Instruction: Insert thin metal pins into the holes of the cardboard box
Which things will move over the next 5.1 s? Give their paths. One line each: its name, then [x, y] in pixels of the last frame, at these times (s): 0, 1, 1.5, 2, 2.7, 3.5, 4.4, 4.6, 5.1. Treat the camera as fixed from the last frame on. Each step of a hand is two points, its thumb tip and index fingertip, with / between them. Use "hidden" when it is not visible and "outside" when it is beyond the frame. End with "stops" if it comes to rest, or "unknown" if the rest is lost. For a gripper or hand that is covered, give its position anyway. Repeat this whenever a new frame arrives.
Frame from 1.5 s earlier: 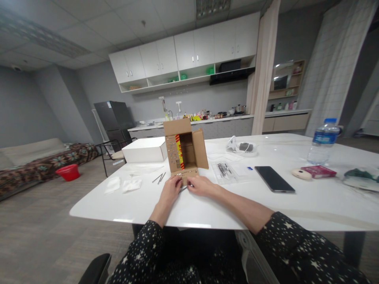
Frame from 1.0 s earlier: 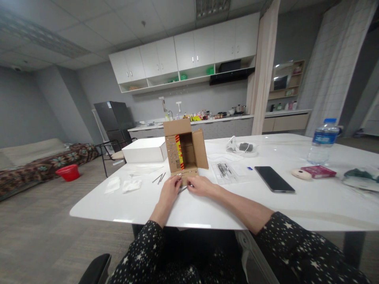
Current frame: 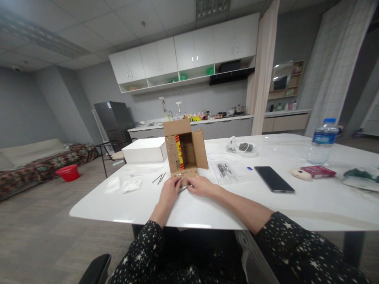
left hand: [180, 180]/[182, 182] [181, 181]/[183, 182] [181, 181]/[184, 183] [182, 182]/[185, 183] [183, 183]/[186, 185] [182, 183]/[184, 187] [178, 180]/[182, 179] [177, 181]/[181, 177] [176, 178]/[178, 174]

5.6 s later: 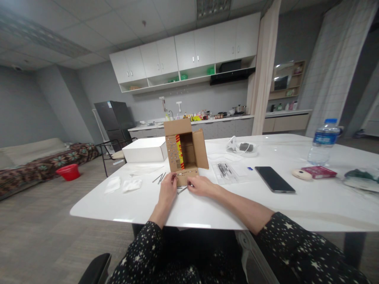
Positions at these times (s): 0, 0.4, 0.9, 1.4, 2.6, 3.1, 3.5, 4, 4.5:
left hand: [175, 178]/[178, 175] [177, 176]/[179, 175] [179, 175]/[182, 173] [180, 176]/[183, 172] [185, 188]/[184, 189] [185, 186]/[184, 187] [185, 186]/[184, 187] [184, 185]/[184, 187] [184, 189]/[185, 192]

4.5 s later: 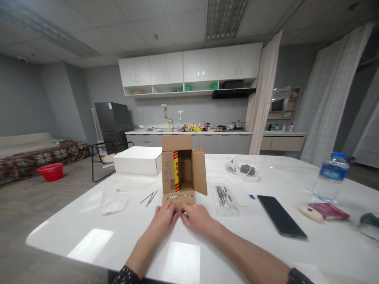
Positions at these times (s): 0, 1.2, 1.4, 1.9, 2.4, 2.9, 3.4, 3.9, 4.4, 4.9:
left hand: [176, 213]/[177, 216] [169, 206]/[170, 209] [166, 203]/[168, 203] [167, 198]/[171, 197] [174, 187]/[177, 186] [173, 191]/[175, 186] [173, 190]/[174, 185] [174, 190]/[176, 184] [173, 192]/[176, 186] [177, 194]/[180, 189]
right hand: [183, 214]/[183, 215] [180, 211]/[179, 212] [179, 210]/[179, 211] [179, 210]/[178, 210] [180, 208]/[179, 208] [180, 208]/[180, 207] [179, 209]/[179, 208] [179, 210]/[178, 210] stops

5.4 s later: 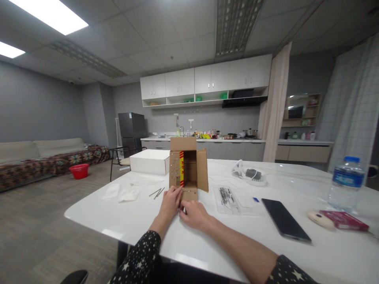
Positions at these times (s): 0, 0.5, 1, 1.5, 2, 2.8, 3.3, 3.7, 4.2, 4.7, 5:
left hand: [180, 192]/[184, 187] [180, 193]/[183, 193] [181, 201]/[181, 204] [181, 205]/[181, 208] [181, 205]/[181, 207] [182, 205]/[181, 208] [181, 208]/[181, 208] [181, 207]/[179, 209] [182, 207]/[179, 210] [181, 207]/[179, 209] [180, 200]/[180, 202]

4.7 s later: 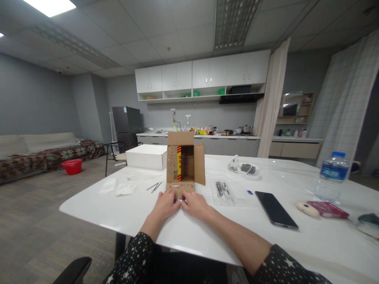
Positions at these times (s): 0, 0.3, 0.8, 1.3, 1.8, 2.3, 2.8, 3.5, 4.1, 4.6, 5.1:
left hand: [178, 200]/[176, 202] [177, 194]/[177, 196] [174, 188]/[178, 187] [176, 187]/[180, 186] [177, 186]/[179, 188] [177, 185]/[179, 185] stops

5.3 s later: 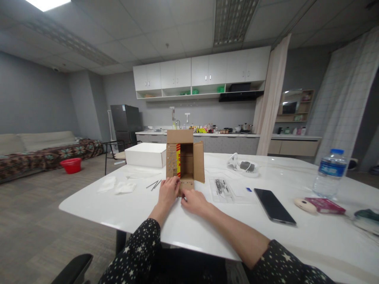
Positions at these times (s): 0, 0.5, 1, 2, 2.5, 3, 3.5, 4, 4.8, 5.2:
left hand: [179, 182]/[180, 182] [179, 184]/[181, 185] [179, 188]/[181, 188] [180, 196]/[179, 198] [178, 196]/[177, 197] [179, 192]/[177, 199] [178, 191]/[175, 199] [178, 187]/[176, 192] [177, 185]/[175, 187] [177, 186]/[178, 186]

